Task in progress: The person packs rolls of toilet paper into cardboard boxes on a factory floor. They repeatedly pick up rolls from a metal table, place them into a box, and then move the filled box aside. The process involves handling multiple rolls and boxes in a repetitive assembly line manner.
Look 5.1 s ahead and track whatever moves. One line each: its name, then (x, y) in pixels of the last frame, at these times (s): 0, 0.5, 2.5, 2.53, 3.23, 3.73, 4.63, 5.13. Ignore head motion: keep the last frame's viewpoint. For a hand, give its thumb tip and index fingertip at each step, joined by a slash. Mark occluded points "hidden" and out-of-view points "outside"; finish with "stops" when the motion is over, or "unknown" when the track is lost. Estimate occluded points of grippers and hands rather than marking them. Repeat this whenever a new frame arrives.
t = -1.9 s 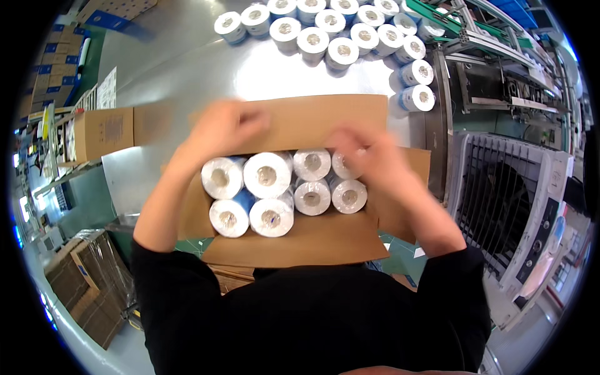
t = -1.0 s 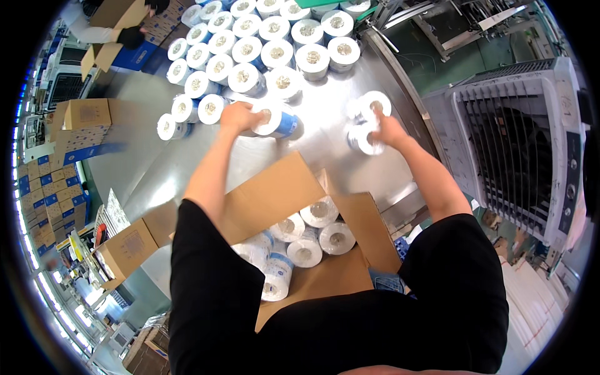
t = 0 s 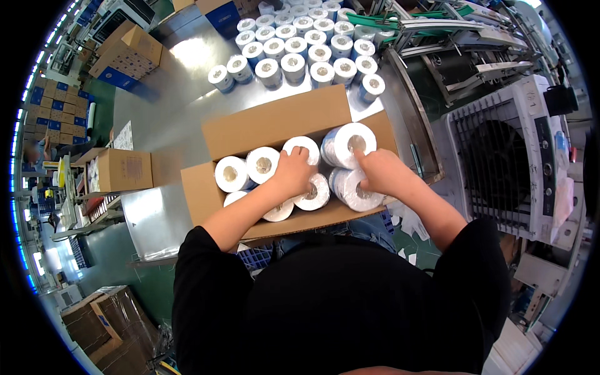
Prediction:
cardboard box: (291, 169) (292, 167) (126, 216) stops
cardboard box: hidden hidden (280, 369) (279, 368) (278, 369) (278, 371) outside (263, 369)
left hand: (307, 187)/(312, 172) (198, 193)/(178, 182) (247, 335)/(234, 341) (248, 334)/(236, 341) (252, 337)/(243, 339) (246, 334)/(223, 337) outside outside
right hand: (366, 181)/(362, 158) (389, 137)/(403, 130) (355, 191)/(354, 186) (354, 191)/(354, 186) (359, 195)/(359, 191) (367, 191)/(364, 186) (541, 322)/outside unknown

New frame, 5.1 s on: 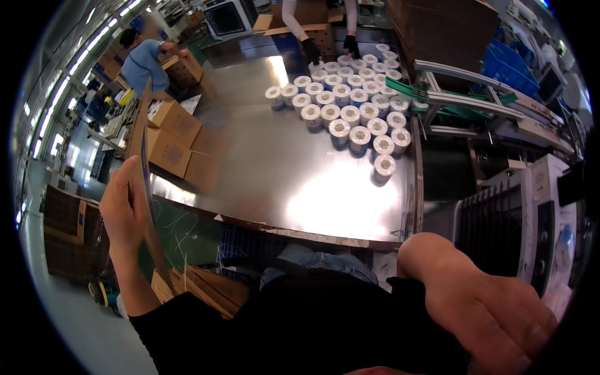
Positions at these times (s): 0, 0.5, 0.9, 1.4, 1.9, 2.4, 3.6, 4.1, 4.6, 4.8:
cardboard box: (145, 178) (217, 114) (282, 163) (276, 154) (291, 169) (289, 173) (265, 180) (246, 184) (336, 188) (332, 190)
left hand: (132, 182)/(132, 159) (197, 139)/(210, 125) (193, 184)/(196, 192) (190, 114)/(183, 95) (222, 141)/(226, 129) (206, 146)/(201, 150) (219, 139)/(223, 135) (179, 159)/(190, 160) (261, 186)/(267, 185) (250, 171)/(253, 165)

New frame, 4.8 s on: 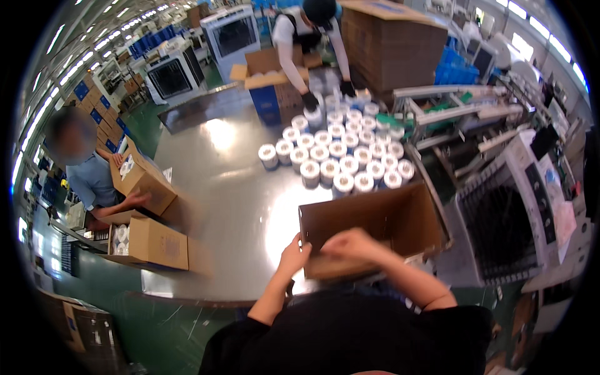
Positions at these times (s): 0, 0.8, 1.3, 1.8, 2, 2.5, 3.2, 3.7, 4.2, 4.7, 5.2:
cardboard box: (370, 230) (350, 245) (349, 244) (328, 249) stops
pair of toilet paper rolls: (354, 185) (354, 185) (354, 185) (354, 185) (354, 182) (357, 146) (294, 231) (290, 247) stops
pair of toilet paper rolls: hidden (398, 186) (398, 186) (398, 186) (397, 192) (421, 165) (357, 224) (311, 254) (315, 237) stops
pair of toilet paper rolls: hidden hidden hidden hidden hidden hidden (306, 170) (306, 170) (303, 185) (300, 173) (355, 233)
pair of toilet paper rolls: hidden hidden hidden hidden hidden hidden hidden (366, 173) (366, 173) (380, 188) (395, 135)
left hand: (308, 242)/(300, 235) (295, 250)/(294, 246) (361, 191)/(345, 195) (355, 197)/(343, 187) (360, 192)/(347, 187) (337, 153)/(333, 157) (299, 237)/(296, 234) (308, 199)/(307, 182) (308, 188)/(306, 179) (291, 170)/(289, 167) (344, 234)/(345, 231)
right hand: (332, 246)/(331, 239) (406, 235)/(410, 231) (403, 243)/(403, 226) (413, 199)/(414, 191) (404, 200)/(395, 186) (429, 173)/(432, 159) (368, 227)/(352, 214) (312, 253)/(309, 242) (329, 205)/(325, 202) (376, 194)/(386, 181) (404, 151)/(410, 130)

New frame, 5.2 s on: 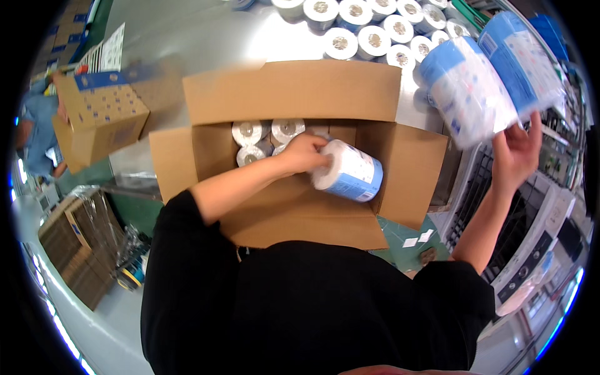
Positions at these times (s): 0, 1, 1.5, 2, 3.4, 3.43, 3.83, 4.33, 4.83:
pair of toilet paper rolls: (342, 169) (315, 144) (315, 144) (315, 144) (315, 144) (315, 144) hidden hidden hidden
pair of toilet paper rolls: (489, 80) (346, 144) (346, 144) (346, 144) (346, 144) (346, 144) (346, 144) hidden hidden
pair of toilet paper rolls: hidden (353, 41) (355, 45) (308, 155) (228, 156) (228, 156) hidden hidden hidden
pair of toilet paper rolls: hidden (394, 61) (391, 74) (479, 78) (261, 161) (261, 161) hidden hidden hidden
pair of toilet paper rolls: hidden hidden (302, 7) hidden (288, 14) (282, 12) (264, 169) (291, 157) (294, 150)
pair of toilet paper rolls: hidden hidden hidden hidden (415, 63) (411, 64) (452, 83) (327, 171) (331, 155)
left hand: (327, 161)/(331, 152) (343, 49)/(339, 37) (370, 47)/(355, 42) (256, 137)/(269, 124) (293, 13)/(288, 4) (288, 11)/(282, 3) (257, 121)/(271, 101) (293, 167)/(299, 158) (362, 46)/(350, 25)
right hand: (485, 123)/(516, 102) (376, 78)/(377, 76) (385, 84)/(403, 70) (477, 127)/(504, 101) (407, 68)/(423, 59) (403, 71)/(419, 61) (450, 105)/(467, 93) (337, 189)/(333, 163) (430, 97)/(441, 108)

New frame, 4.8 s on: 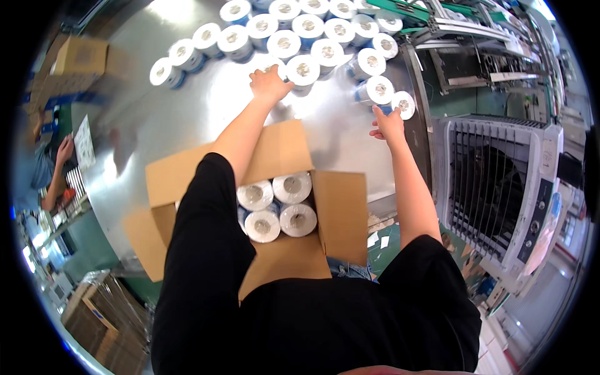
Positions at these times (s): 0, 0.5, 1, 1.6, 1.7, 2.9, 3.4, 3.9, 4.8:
cardboard box: (258, 208) (258, 208) (258, 208) (258, 208) (258, 208) (258, 208) (258, 208) (236, 206) (209, 204)
pair of toilet paper rolls: (287, 72) (283, 80) (202, 229) (180, 236) (181, 245) (181, 245) (181, 245) (181, 245) hidden
pair of toilet paper rolls: (388, 97) (384, 101) (388, 100) (213, 232) (214, 240) (214, 240) (214, 240) (214, 240) hidden
pair of toilet paper rolls: hidden hidden hidden hidden hidden (210, 207) (251, 219) (250, 226) hidden
pair of toilet paper rolls: hidden hidden hidden (320, 91) (320, 91) (389, 115) (292, 228) (294, 221) hidden
left hand: (293, 84)/(276, 66) (293, 77)/(281, 73) (164, 223)/(172, 202) (183, 233)/(185, 226) (187, 182)/(188, 170) (198, 206)/(213, 168) (259, 234)/(262, 221) (179, 268)/(171, 258) (288, 247)/(252, 220)
right hand: (374, 108)/(391, 111) (376, 99)/(398, 103) (397, 152)/(426, 107) (227, 237)/(217, 211) (253, 174)/(248, 156) (393, 140)/(410, 113) (305, 237)/(293, 209) (304, 202)/(318, 197) (271, 217)/(268, 200)

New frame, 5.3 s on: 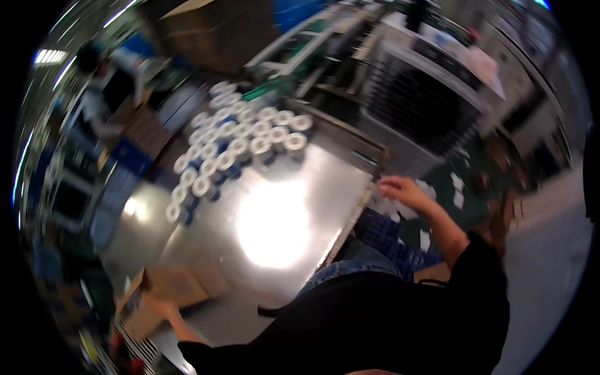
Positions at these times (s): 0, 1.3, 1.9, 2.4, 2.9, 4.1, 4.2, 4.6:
cardboard box: (164, 298) hidden hidden (121, 311) stops
cardboard box: hidden (430, 367) (468, 289) (504, 255) (306, 301) (252, 271) (249, 258) (253, 275)
left hand: (165, 291)/(152, 289) (446, 306)/(454, 302) (453, 226)/(448, 227) (360, 293)/(358, 283) (202, 325)/(175, 348) (238, 295)/(235, 286) (246, 318)/(246, 296) (254, 303)/(240, 284)
right hand: (382, 187)/(378, 183) outside (449, 346)/(442, 345) (502, 297)/(504, 298) (375, 278)/(370, 282) (272, 244)/(289, 236) (263, 232)/(277, 226) (293, 214)/(281, 186)

